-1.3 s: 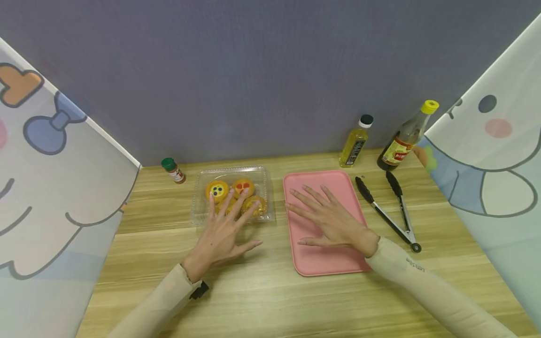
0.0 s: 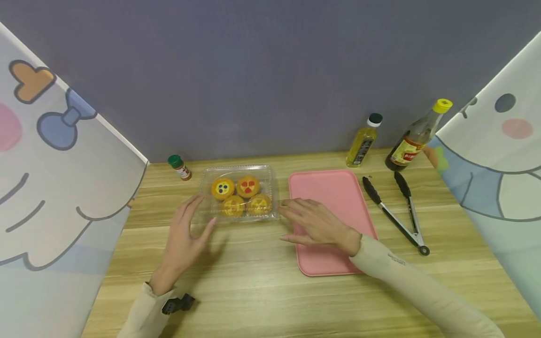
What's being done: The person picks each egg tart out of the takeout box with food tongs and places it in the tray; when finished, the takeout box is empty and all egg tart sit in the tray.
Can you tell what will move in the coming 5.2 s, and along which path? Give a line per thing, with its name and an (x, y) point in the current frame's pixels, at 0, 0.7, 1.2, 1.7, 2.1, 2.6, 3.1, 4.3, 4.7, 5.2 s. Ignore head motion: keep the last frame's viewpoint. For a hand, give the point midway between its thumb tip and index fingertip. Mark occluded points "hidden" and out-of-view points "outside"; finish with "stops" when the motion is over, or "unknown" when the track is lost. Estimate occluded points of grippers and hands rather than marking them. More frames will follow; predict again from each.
left hand: (205, 210) (196, 218) (197, 221) (196, 218) stops
right hand: (279, 225) (275, 221) (274, 222) (274, 222) (274, 219) (268, 215) (255, 214) (222, 220) (220, 222) (218, 218)

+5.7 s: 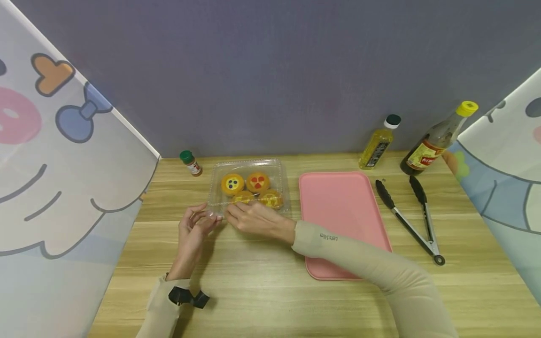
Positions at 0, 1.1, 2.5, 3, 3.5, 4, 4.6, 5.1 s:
clear plastic takeout box with hinged lid: (249, 189) (249, 188) (249, 187) (248, 186) (249, 185) (248, 178) (249, 173) (250, 169)
right hand: (226, 213) (230, 214) (230, 193) (229, 185) (248, 155) (269, 137) (280, 127) (294, 137)

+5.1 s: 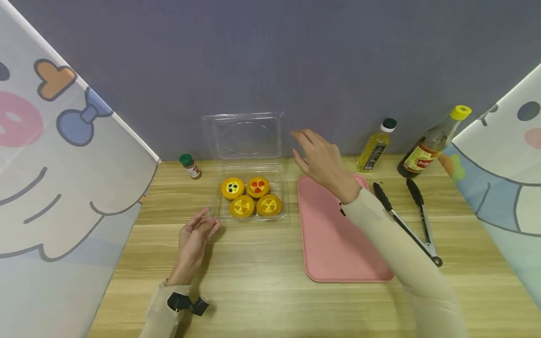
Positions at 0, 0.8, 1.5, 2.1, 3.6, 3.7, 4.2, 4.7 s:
metal food tongs with black tips: (414, 223) (414, 223) (414, 223) (408, 216) (408, 209) (405, 206) (380, 199) (358, 194)
right hand: (293, 140) (351, 173) (404, 200) (419, 216) (419, 213) (417, 211) (390, 207) (365, 198)

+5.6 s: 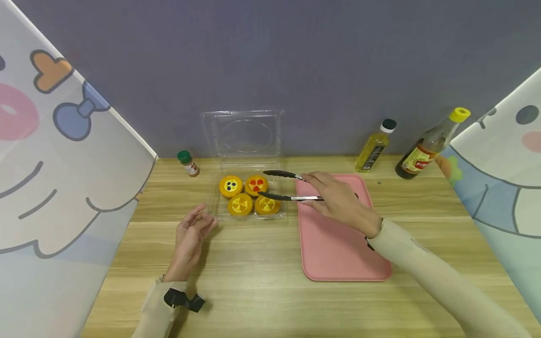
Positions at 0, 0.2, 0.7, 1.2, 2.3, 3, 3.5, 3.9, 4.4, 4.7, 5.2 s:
metal food tongs with black tips: (300, 188) (290, 187) (274, 186) (263, 186) (254, 190) (255, 189) (257, 187) (267, 189) (284, 189) (299, 188) (321, 190)
egg tart with dark blueberry topping: (231, 186) (231, 186) (231, 186) (231, 186) (231, 186) (230, 186) (231, 183) (239, 184) (253, 180) (265, 176) (289, 176)
right hand: (303, 190) (292, 188) (271, 187) (259, 187) (252, 191) (253, 192) (254, 188) (266, 192) (282, 190) (298, 189) (322, 191)

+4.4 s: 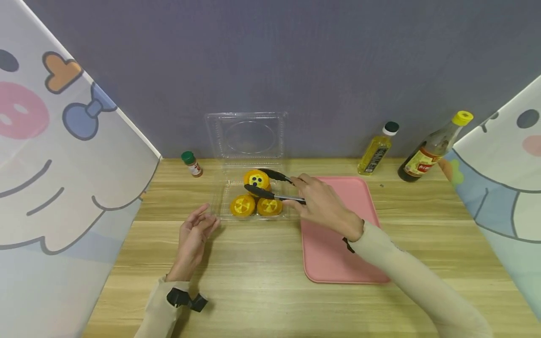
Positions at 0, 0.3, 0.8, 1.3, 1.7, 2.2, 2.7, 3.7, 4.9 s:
metal food tongs with black tips: (287, 190) (301, 189) (323, 191) (335, 194) (337, 196) (338, 197) (338, 195) (320, 191) (294, 192)
egg tart with dark blueberry topping: (256, 180) (267, 176) (291, 177) (306, 181) stops
right hand: (285, 191) (300, 190) (324, 192) (337, 196) (341, 201) (342, 202) (343, 198) (323, 194) (296, 194)

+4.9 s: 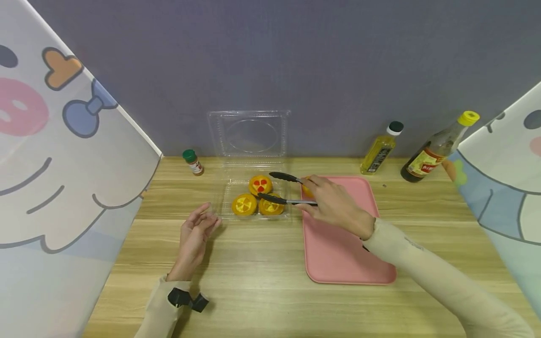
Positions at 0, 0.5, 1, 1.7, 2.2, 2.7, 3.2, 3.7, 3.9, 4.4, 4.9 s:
metal food tongs with black tips: (297, 192) (291, 190) (288, 190) (285, 190) (284, 189) (283, 191) (284, 190) (285, 191) (287, 191) (295, 191) (308, 190)
egg tart with red strawberry topping: (260, 186) (260, 186) (260, 186) (260, 186) (260, 185) (259, 186) (258, 186) (259, 186) (259, 186) (265, 182) (278, 178)
right hand: (298, 194) (294, 194) (290, 194) (287, 195) (286, 196) (286, 195) (286, 193) (287, 194) (288, 195) (298, 195) (313, 193)

